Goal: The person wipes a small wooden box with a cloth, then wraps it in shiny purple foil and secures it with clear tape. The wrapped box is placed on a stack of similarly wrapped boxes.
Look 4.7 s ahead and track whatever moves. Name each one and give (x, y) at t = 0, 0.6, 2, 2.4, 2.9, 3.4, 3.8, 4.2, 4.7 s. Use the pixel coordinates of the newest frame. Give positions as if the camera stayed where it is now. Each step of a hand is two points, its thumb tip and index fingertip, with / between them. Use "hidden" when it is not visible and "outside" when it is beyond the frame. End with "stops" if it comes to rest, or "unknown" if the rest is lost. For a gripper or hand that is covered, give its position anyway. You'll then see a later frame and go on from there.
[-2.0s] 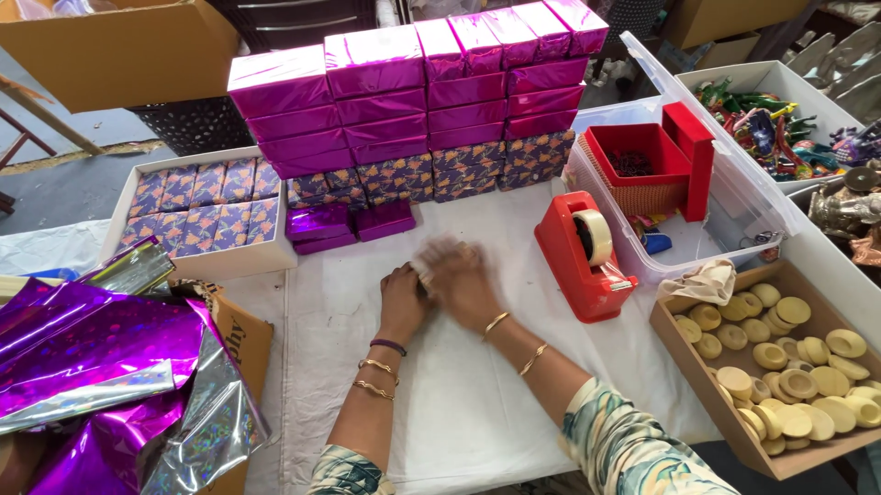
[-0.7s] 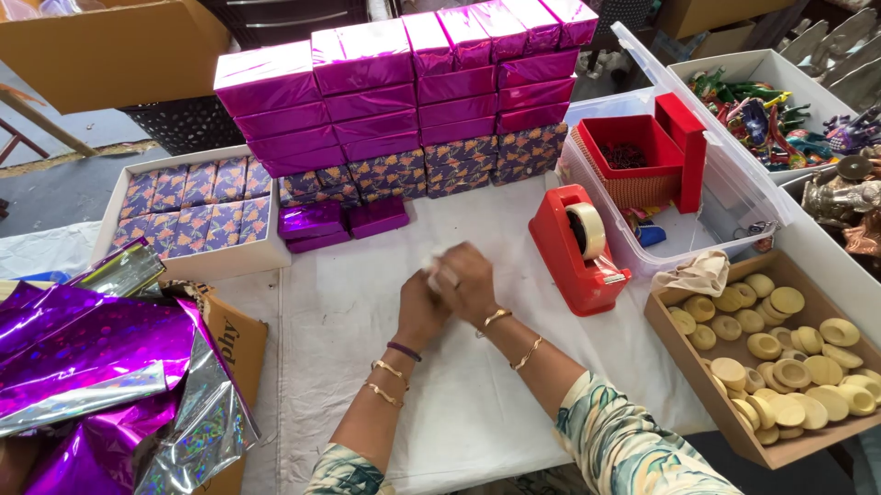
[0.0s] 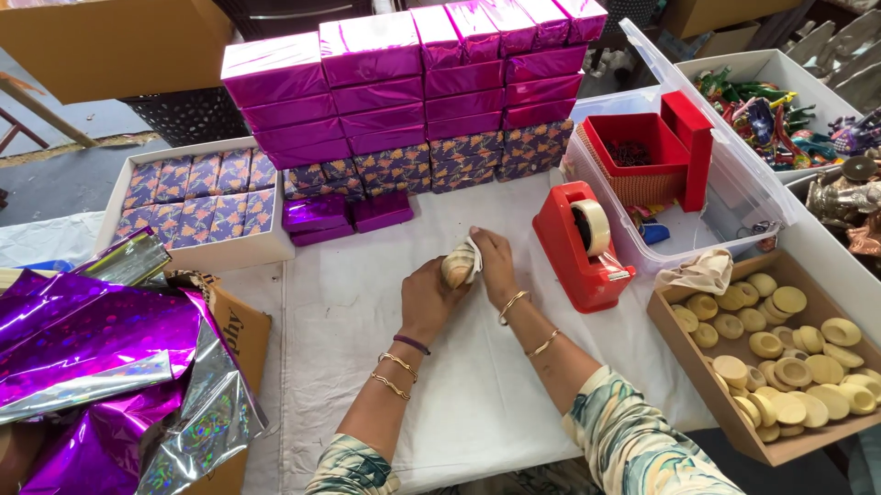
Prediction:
small wooden box with swivel lid: (457, 268) (460, 263) (455, 262) (431, 277) (447, 270) (458, 273) (387, 252) (419, 262) (413, 258)
small white wiping cloth: (474, 256) (478, 258) hidden hidden (469, 243) (458, 253) (406, 264) (419, 228) (415, 227)
left hand: (469, 285)/(455, 261) (469, 279)/(448, 252) (437, 283)/(429, 267) (437, 284)/(434, 269) (454, 285)/(447, 261) (465, 293)/(451, 261) (382, 257)/(390, 244) (408, 258)/(413, 246) (408, 258)/(402, 247)
right hand: (472, 231)/(463, 246) (486, 228)/(482, 249) (431, 279)/(419, 257) (435, 272)/(425, 254) (459, 242)/(454, 225) (464, 247)/(455, 249) (426, 270)/(412, 254) (436, 257)/(431, 223) (437, 253)/(431, 218)

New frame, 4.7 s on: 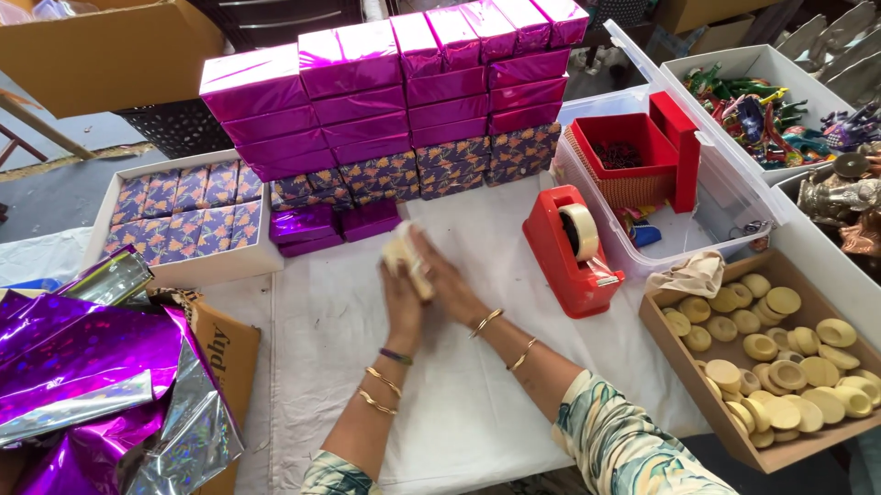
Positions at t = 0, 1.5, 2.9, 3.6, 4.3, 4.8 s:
small wooden box with swivel lid: (406, 264) (382, 288) (401, 284) (406, 287) (400, 274) (406, 278)
small white wiping cloth: (406, 234) (379, 288) (416, 285) (414, 260) (418, 275) (432, 290)
left hand: (401, 264)/(394, 253) (347, 257)/(382, 261) (392, 252)/(401, 253) (376, 246)/(407, 238) (394, 250)/(396, 236) (413, 256)/(390, 226)
right hand: (428, 259)/(422, 224) (399, 300)/(381, 278) (418, 293)/(402, 277) (428, 280)/(409, 262) (418, 285)/(412, 272) (422, 273)/(411, 275)

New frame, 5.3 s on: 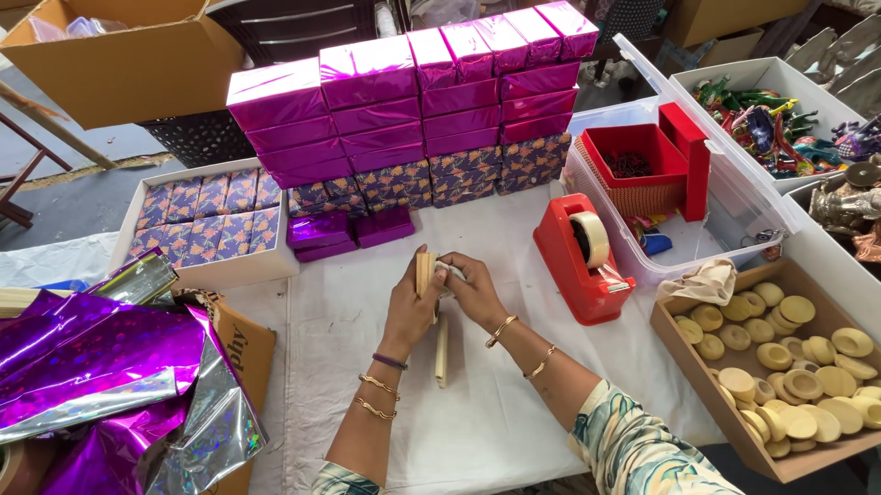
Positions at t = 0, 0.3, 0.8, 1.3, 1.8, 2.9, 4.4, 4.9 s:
small wooden box with swivel lid: (428, 292) (420, 289) (412, 293) (426, 292) (426, 293) (438, 299) (409, 295) (382, 281)
small white wiping cloth: (449, 274) (442, 261) (423, 277) (435, 276) (431, 275) (439, 271) (432, 288) (409, 291)
left hand: (442, 271)/(425, 246) (389, 253)/(412, 245) (390, 257)/(418, 252) (400, 254)/(421, 244) (398, 260)/(421, 255) (410, 264)/(435, 260) (376, 268)/(403, 248) (364, 260)/(376, 249)
right hand: (441, 269)/(434, 265) (455, 253)/(447, 249) (429, 293)/(416, 283) (439, 283)/(428, 275) (431, 284)/(421, 277) (450, 272)/(442, 257) (427, 282)/(420, 282) (413, 304)/(406, 293)

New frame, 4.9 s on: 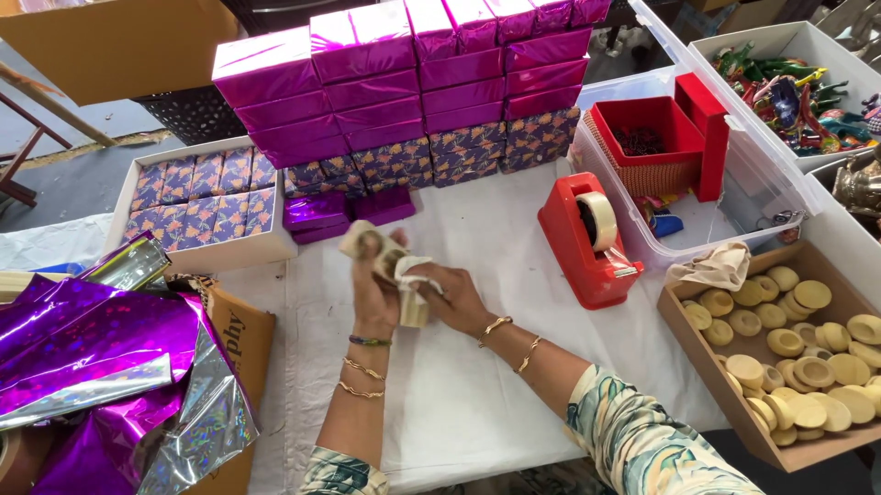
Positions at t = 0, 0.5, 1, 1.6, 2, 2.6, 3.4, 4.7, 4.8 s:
small wooden box with swivel lid: (384, 263) (350, 267) (393, 274) (418, 270) (424, 259) (412, 271) (444, 295) (451, 304) (450, 304)
small white wiping cloth: (412, 272) (403, 292) (410, 263) (444, 293) (440, 251) (475, 274) (667, 280) (663, 293) (663, 293)
left hand: (366, 241)/(378, 230) (291, 264)/(331, 241) (354, 247)/(370, 236) (433, 281)/(403, 242) (425, 261)/(420, 238) (382, 265)/(391, 230) (424, 257)/(421, 238) (442, 266)/(429, 244) (442, 266)/(430, 245)
right hand: (416, 285)/(408, 275) (410, 303)/(398, 293) (420, 278)/(410, 264) (426, 277)/(418, 272) (434, 273)/(425, 267) (468, 276)/(476, 271) (671, 295)/(657, 284) (712, 308)/(703, 286) (712, 302)/(718, 289)

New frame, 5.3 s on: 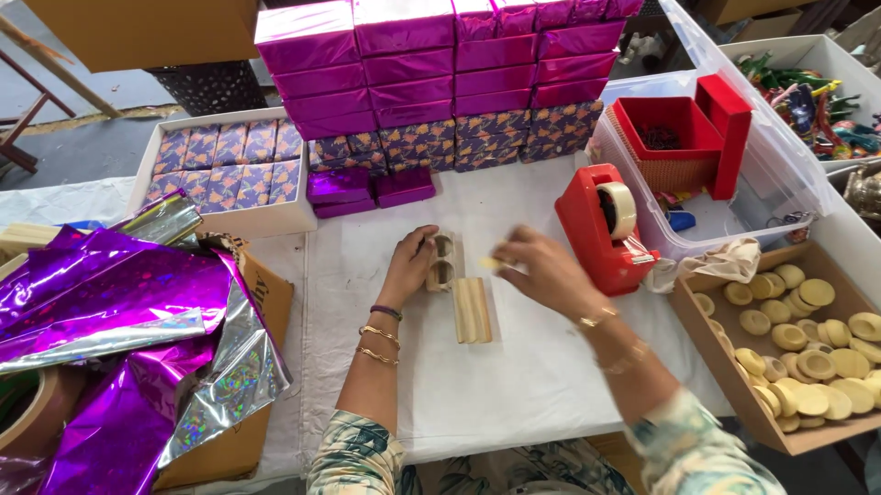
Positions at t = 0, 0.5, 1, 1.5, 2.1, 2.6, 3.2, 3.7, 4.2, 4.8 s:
small wooden box with swivel lid: (452, 282) (455, 285) (455, 285) (451, 284) (453, 295) (456, 297) (456, 292) (444, 274) (450, 261) (472, 261)
round wooden disc: (490, 263) (445, 244) (446, 245) (443, 254) (443, 254) (443, 254) (443, 254) (443, 254) hidden hidden
round wooden disc: hidden (452, 225) (452, 225) (449, 245) (444, 271) (446, 286) (444, 284) hidden hidden hidden
left hand: (431, 240)/(435, 229) (439, 254)/(444, 239) (439, 256)/(445, 246) (420, 253)/(430, 222) (426, 245)/(429, 215) (428, 241)/(428, 224) (464, 267)/(425, 205) (419, 306)/(410, 223) (472, 278)/(433, 220) (486, 277)/(466, 238)
right hand: (497, 272)/(494, 259) (468, 241)/(462, 227) (467, 232)/(463, 226) (472, 247)/(438, 224) (447, 276)/(443, 264) (446, 288)/(444, 276) (454, 270)/(440, 242) (459, 266)/(441, 237) (466, 229)/(449, 212) (266, 276)/(253, 269)

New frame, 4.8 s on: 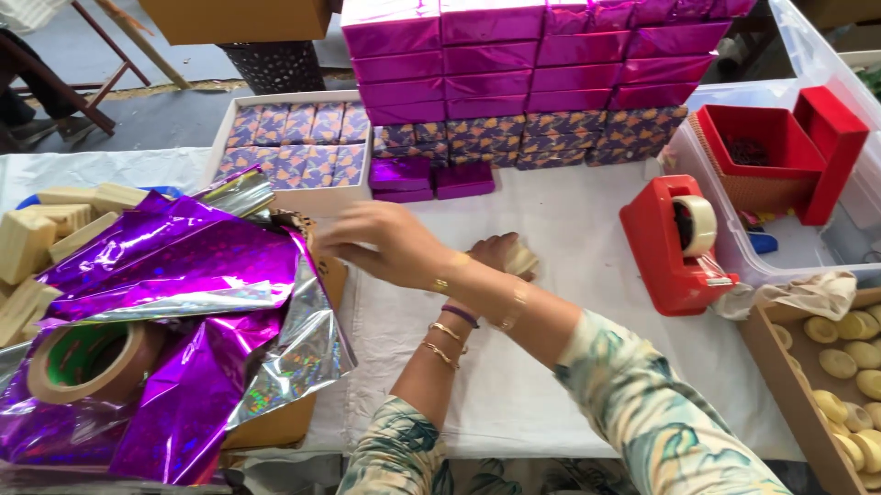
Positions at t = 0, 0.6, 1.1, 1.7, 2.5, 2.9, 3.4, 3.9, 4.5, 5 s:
purple and silver foil sheet: (179, 268) (186, 257) (187, 269) (177, 274) (173, 309) (188, 308) (195, 307) (207, 306) (199, 193) (400, 145)
left hand: (533, 278)/(517, 235) (542, 275)/(526, 232) (541, 276)/(526, 232) (541, 275)/(526, 233) (542, 276)/(527, 232) (540, 277)/(526, 232) (540, 276)/(527, 233) (540, 276)/(526, 232) (540, 276)/(526, 231) (535, 271)/(529, 253)
right hand: (330, 254)/(318, 245) (244, 289)/(245, 254) (261, 260)/(249, 261) (257, 318)/(244, 276) (272, 301)/(256, 280) (279, 277)/(262, 273) (297, 345)/(275, 315) (287, 316)/(272, 311) (306, 166)/(293, 159) (471, 164)/(473, 155)

